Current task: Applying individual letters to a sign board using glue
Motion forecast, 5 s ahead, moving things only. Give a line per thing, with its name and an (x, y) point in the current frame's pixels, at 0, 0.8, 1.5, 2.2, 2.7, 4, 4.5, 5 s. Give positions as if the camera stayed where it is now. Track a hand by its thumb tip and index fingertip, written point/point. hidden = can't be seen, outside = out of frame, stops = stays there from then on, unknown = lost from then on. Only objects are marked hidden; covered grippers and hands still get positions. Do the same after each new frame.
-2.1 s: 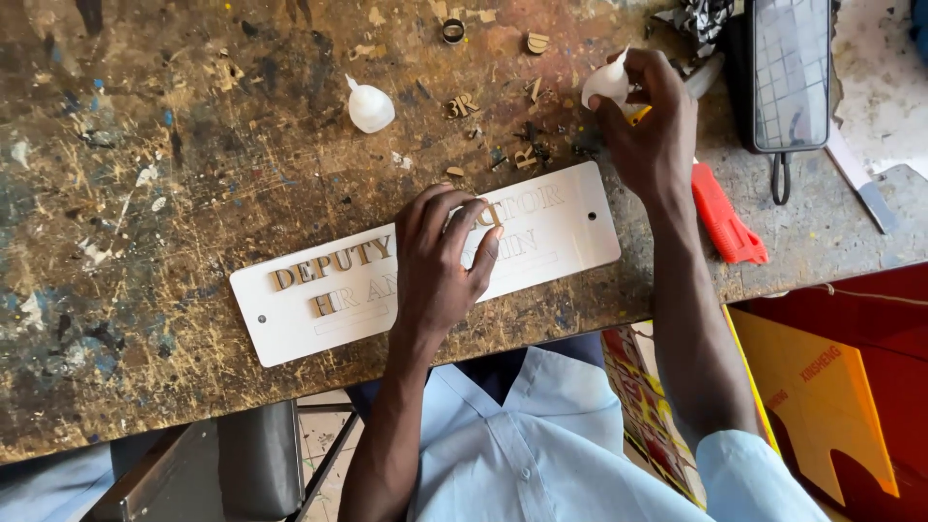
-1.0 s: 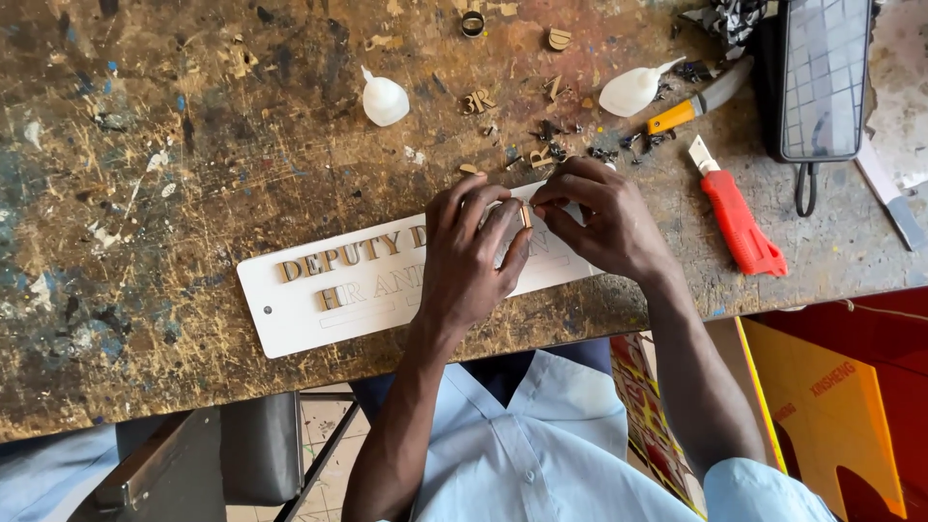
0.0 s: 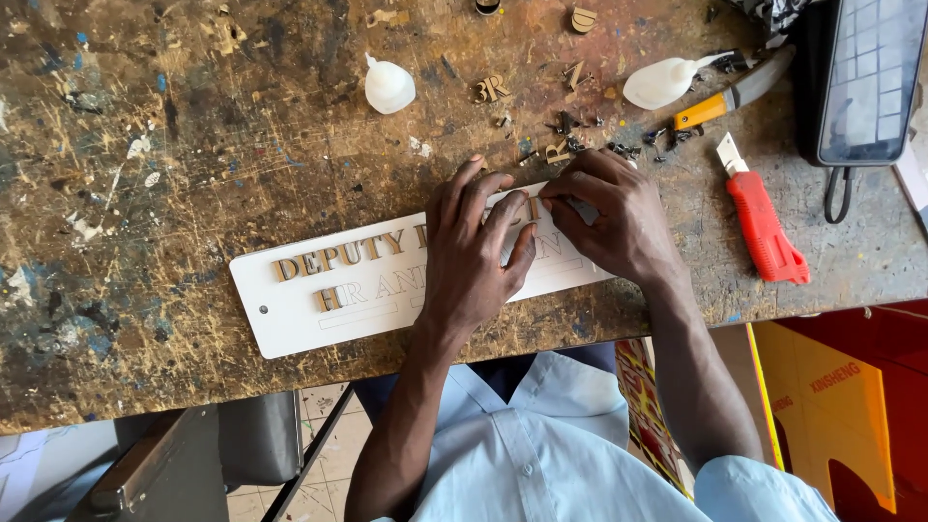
right hand: (547, 196)/(541, 194) (548, 198)/(539, 195) (549, 197)/(543, 193) (548, 210)/(535, 209) (544, 212)/(535, 211) (557, 225)/(533, 214) stops

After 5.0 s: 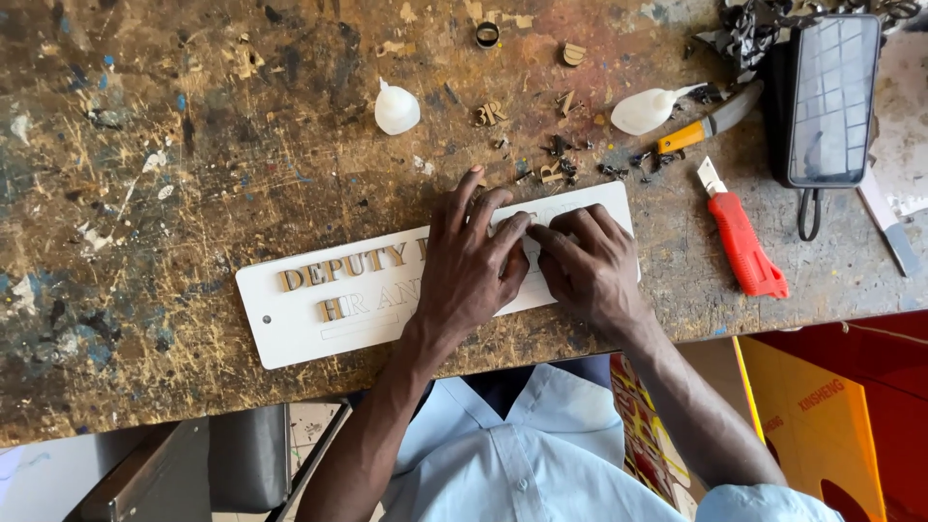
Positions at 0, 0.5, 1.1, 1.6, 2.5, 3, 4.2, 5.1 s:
dark-edged letter O: (487, 33) (487, 33) (487, 33) (487, 33) (487, 33) (487, 33) (487, 33) (502, 97)
left hand: (515, 249)/(525, 224) (517, 248)/(526, 225) (517, 253)/(527, 228) (516, 248)/(525, 227) (517, 251)/(528, 224) (518, 244)/(529, 212) (478, 231)/(480, 207) (500, 63)/(484, 16)
right hand: (551, 246)/(525, 231) (549, 243)/(528, 235) (548, 246)/(529, 239) (546, 246)/(529, 239) (551, 238)/(538, 234) (550, 237)/(541, 238) (621, 207)/(615, 201) (562, 189)/(547, 178)

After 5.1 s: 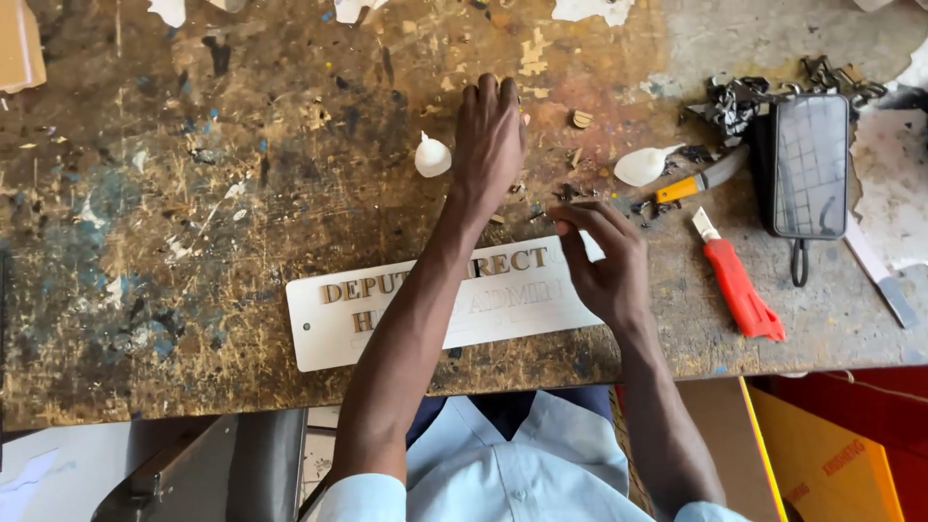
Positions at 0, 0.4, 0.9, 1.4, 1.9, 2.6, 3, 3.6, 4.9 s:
white plastic glue bottle: (641, 165) (641, 165) (640, 231) (651, 273) (644, 275) (638, 274) (639, 274) (641, 277) (654, 274)
dark-edged letter O: (516, 148) (520, 172) (494, 243) (519, 249) (524, 251) stops
left hand: (520, 121)/(508, 85) (521, 176)/(527, 152) (483, 252)/(496, 224) (521, 261)/(529, 238) (526, 263)/(528, 239) stops
right hand: (562, 221)/(550, 212) (651, 189)/(720, 140) (618, 243)/(658, 186) (624, 280)/(651, 263) (621, 272)/(642, 261) (618, 273)/(638, 261) (617, 272)/(636, 261) (622, 275)/(638, 265) (634, 270)/(651, 262)

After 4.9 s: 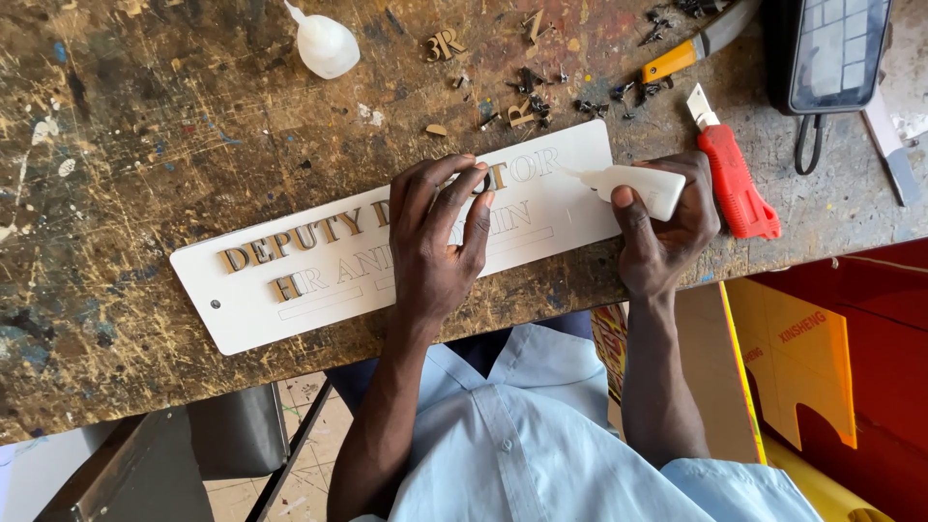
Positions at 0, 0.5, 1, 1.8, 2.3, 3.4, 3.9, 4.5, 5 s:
white plastic glue bottle: (641, 188) (642, 192) (639, 185) (645, 95) (608, 35) stops
dark-edged letter O: (483, 181) (483, 181) (482, 183) (484, 185) (495, 192) (524, 206) (543, 190) (529, 173) (527, 172)
left hand: (487, 192)/(488, 165) (487, 193)/(487, 166) (487, 193)/(488, 167) (495, 198)/(485, 167) (508, 205)/(494, 164) (519, 227)/(511, 172) (512, 222)/(501, 159) (521, 193)/(523, 144) (523, 187)/(524, 141)
right hand: (618, 188)/(637, 172) (620, 191)/(635, 176) (616, 185)/(634, 167) (619, 121)/(650, 62) (601, 143)/(602, 147) (536, 218)/(533, 195) (546, 208)/(550, 176) (535, 185)/(529, 160) (533, 184)/(527, 161)

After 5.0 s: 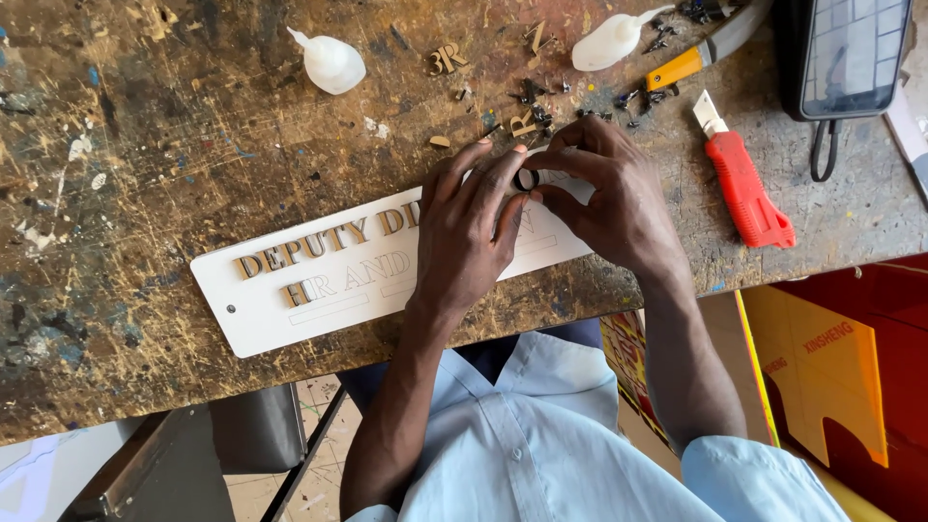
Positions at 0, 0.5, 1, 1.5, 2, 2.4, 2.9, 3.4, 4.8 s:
left hand: (523, 193)/(521, 148) (519, 191)/(524, 149) (518, 190)/(523, 147) (518, 191)/(525, 149) (517, 189)/(526, 149) (507, 198)/(516, 145) (506, 183)/(513, 165) (519, 181)/(516, 177) (513, 177)/(511, 179)
right hand: (532, 190)/(526, 167) (539, 186)/(529, 166) (536, 184)/(529, 166) (535, 182)/(531, 168) (535, 182)/(528, 169) (536, 182)/(530, 171) (538, 184)/(531, 172) (538, 185)/(533, 171) (546, 169)/(544, 170)

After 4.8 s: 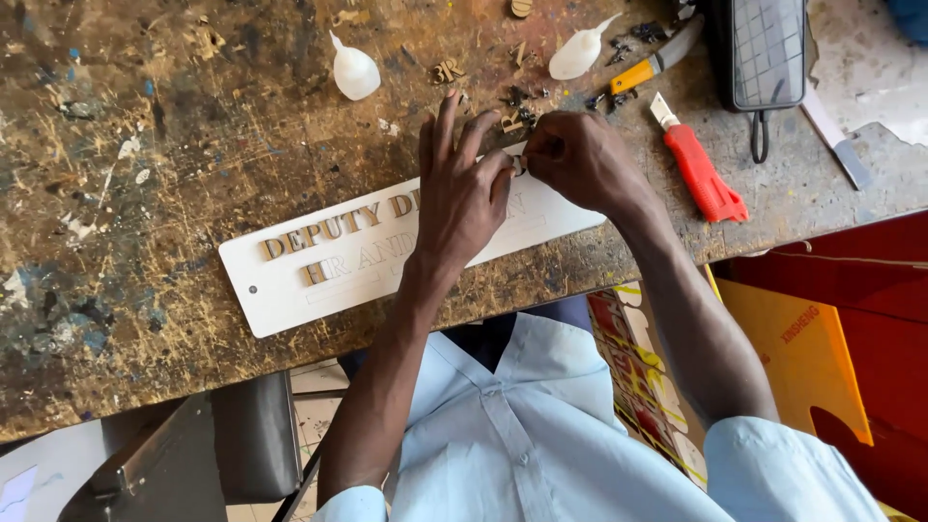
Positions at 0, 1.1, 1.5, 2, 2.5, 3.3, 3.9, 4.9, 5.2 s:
white plastic glue bottle: (576, 54) (580, 45) (622, 54) (630, 160) (625, 163) (616, 166) (619, 168) (623, 174) (627, 172)
gold letter R: (510, 123) (507, 116) (492, 114) (479, 110) (486, 136) (493, 144) stops
left hand: (505, 164)/(503, 167) (525, 129)/(495, 111) (502, 128)/(494, 92) (488, 121)/(483, 86) (489, 152)/(480, 114) (496, 161)/(484, 124) stops
right hand: (533, 160)/(530, 160) (570, 71)/(595, 43) (623, 74)/(637, 54) (607, 172)/(635, 155) (602, 167)/(623, 157) (598, 170)/(617, 159) (599, 172)/(615, 160) (603, 179)/(619, 167) (608, 176)/(624, 166)

